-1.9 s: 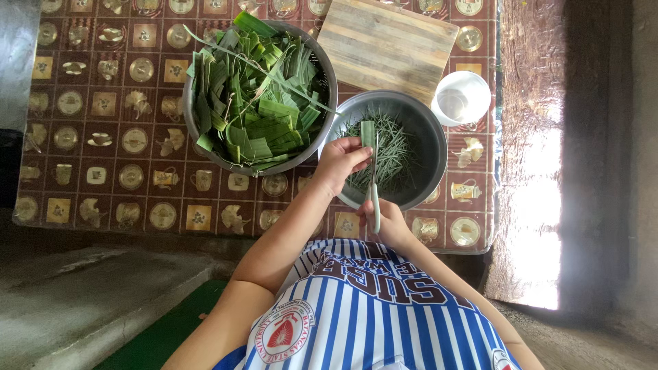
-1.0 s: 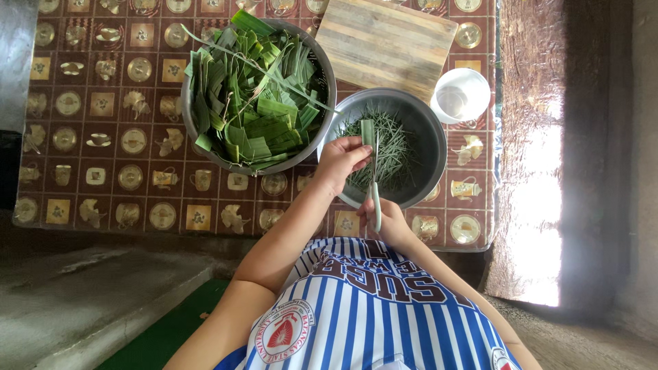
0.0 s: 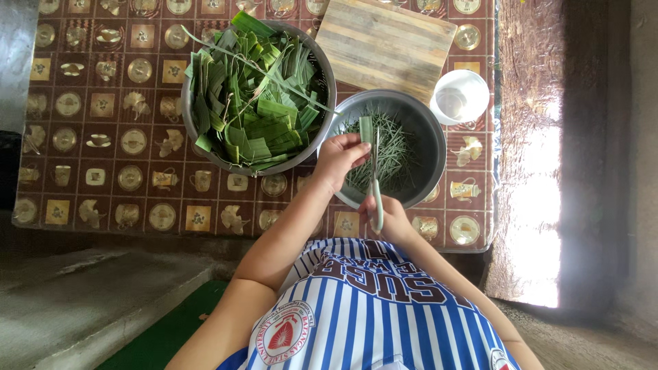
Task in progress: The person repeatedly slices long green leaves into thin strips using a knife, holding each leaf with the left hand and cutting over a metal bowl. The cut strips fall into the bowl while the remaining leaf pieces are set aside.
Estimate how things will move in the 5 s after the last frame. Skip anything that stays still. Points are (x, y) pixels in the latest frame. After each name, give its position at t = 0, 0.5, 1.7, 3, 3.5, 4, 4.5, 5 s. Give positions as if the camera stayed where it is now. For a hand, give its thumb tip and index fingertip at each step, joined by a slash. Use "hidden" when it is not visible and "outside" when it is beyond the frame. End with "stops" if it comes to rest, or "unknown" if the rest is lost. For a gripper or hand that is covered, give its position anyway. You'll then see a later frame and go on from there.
green leaf piece: (366, 132) (369, 133) (369, 134) (375, 145) (371, 135) (366, 131) (374, 143) (372, 131)
left hand: (368, 146)/(369, 140) (368, 147)/(370, 141) (368, 148)/(370, 142) (373, 158)/(372, 153) (370, 150)/(371, 145) (364, 146)/(365, 141) (371, 159)/(371, 154) (369, 144)/(371, 136)

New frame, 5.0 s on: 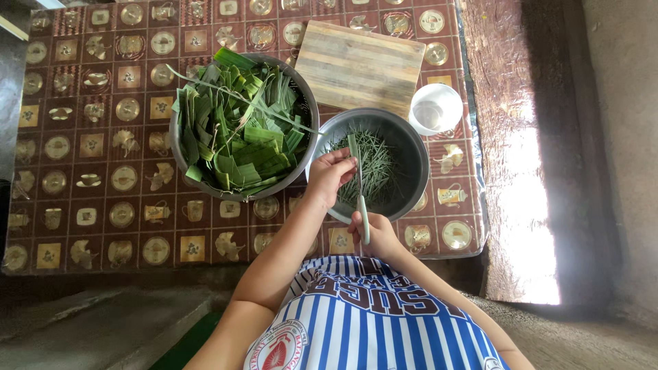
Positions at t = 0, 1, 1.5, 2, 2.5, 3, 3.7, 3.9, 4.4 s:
left hand: (352, 159)/(353, 151) (347, 162)/(349, 159) (354, 168)/(354, 164) (344, 162)/(346, 157) (351, 167)/(352, 163) (346, 161)/(347, 153) (350, 160)/(349, 153) (350, 159)/(347, 153) (355, 172)/(355, 165)

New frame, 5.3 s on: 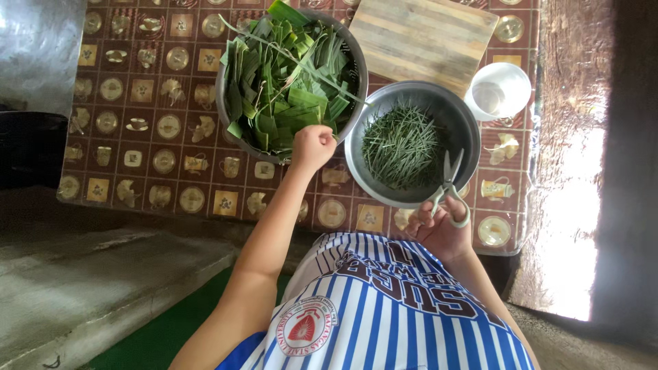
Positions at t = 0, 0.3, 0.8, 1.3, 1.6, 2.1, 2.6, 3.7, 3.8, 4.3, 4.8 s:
scissors with pale green handles: (448, 186) (403, 197) (403, 184) (398, 177) (405, 183) (415, 186) (414, 181) (410, 184) (411, 183) (414, 180) (410, 184)
green leaf piece: (306, 116) (363, 130) (394, 142) (368, 148) (384, 128) (403, 124) (402, 132) (396, 124) stops
left hand: (331, 134)/(333, 133) (361, 160)/(361, 152) (375, 155)/(376, 145) (367, 147)/(365, 135) (388, 140)/(384, 134) (408, 139)/(404, 126) (408, 147)/(402, 133) (402, 138)/(396, 127) (403, 140)/(398, 129) (400, 143)/(400, 137) (402, 143)/(402, 133)
right hand: (449, 195)/(430, 209) (397, 225)/(391, 222) (405, 195)/(396, 222) (400, 189)/(394, 214) (407, 201)/(394, 221) (409, 205)/(400, 221) (407, 200)/(400, 220) (405, 202)/(399, 222) (405, 201)/(400, 221) (409, 200)/(401, 218) (403, 203)/(397, 221)

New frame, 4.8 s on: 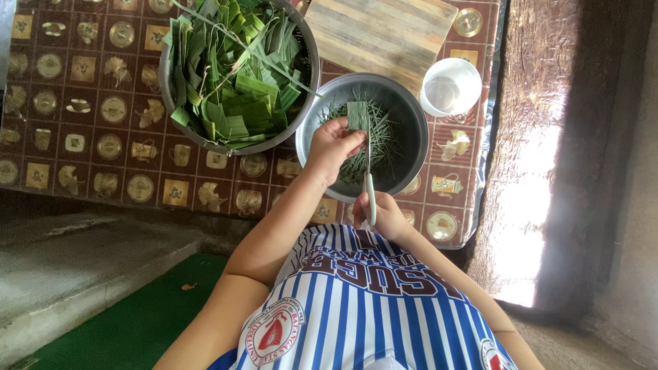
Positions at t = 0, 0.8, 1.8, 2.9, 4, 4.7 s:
scissors with pale green handles: (369, 176) (369, 178) (369, 178) (369, 177) (367, 176) (387, 172)
green leaf piece: (358, 116) (356, 112) (359, 116) (360, 120) (360, 119) (345, 120)
left hand: (362, 134)/(362, 124) (361, 129)/(360, 121) (361, 136)/(362, 129) (364, 139)/(366, 132) (362, 139)/(362, 131) (349, 137)/(350, 134)
right hand: (362, 194)/(356, 213) (363, 197)/(357, 213) (362, 197)/(356, 211) (361, 195)/(355, 212) (360, 193)/(354, 210) (376, 187)/(375, 194)

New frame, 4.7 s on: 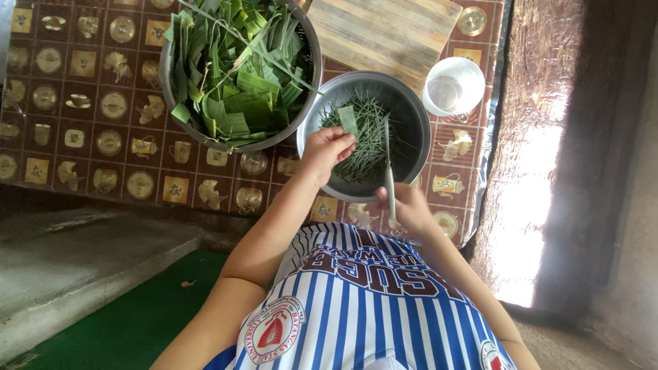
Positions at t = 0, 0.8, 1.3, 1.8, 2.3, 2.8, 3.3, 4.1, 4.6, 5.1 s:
scissors with pale green handles: (389, 173) (381, 168) (371, 179) (377, 169) (370, 179) (375, 171) (371, 176) (381, 161) (370, 174) (370, 172)
green leaf piece: (347, 120) (377, 139) (368, 123) (373, 131) (367, 122) (373, 131) (367, 118) (372, 131) (370, 116) (372, 116)
left hand: (351, 138)/(352, 134) (375, 157)/(375, 149) (366, 141)/(368, 135) (372, 150)/(372, 142) (364, 140)/(366, 134) (369, 149)/(370, 141) (365, 138)/(366, 129) (367, 149)/(368, 140) (364, 135)/(365, 124) (366, 137)/(366, 127)
right hand: (378, 188)/(377, 194) (371, 184)/(364, 202) (364, 198)/(359, 210) (367, 189)/(364, 204) (362, 197)/(358, 210) (365, 187)/(361, 204) (364, 194)/(357, 204) (371, 178)/(365, 194) (361, 191)/(356, 203) (361, 191)/(358, 207)

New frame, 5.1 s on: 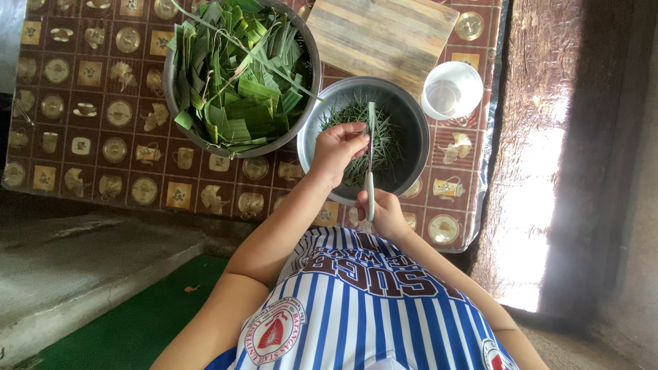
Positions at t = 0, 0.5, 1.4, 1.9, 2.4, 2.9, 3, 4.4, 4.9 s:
scissors with pale green handles: (370, 173) (381, 162) (411, 177) (384, 180) (399, 170) (424, 168) (419, 170) (375, 179) (382, 167)
green leaf piece: hidden hidden hidden hidden (365, 164) (382, 176) (375, 167) (361, 119) (371, 131)
left hand: (366, 138)/(366, 128) (363, 161)/(364, 152) (336, 160)/(343, 146) (335, 162)/(340, 161) (357, 160)/(361, 162) (380, 181)/(381, 181) (376, 172)/(376, 173) (368, 133)/(367, 126) (375, 145)/(374, 141)
right hand: (362, 192)/(358, 208) (374, 177)/(366, 197) (391, 199)/(404, 203) (385, 202)/(398, 201) (387, 193)/(379, 194) (391, 187)/(393, 184) (389, 186)/(389, 187) (370, 199)/(368, 212) (374, 188)/(371, 202)

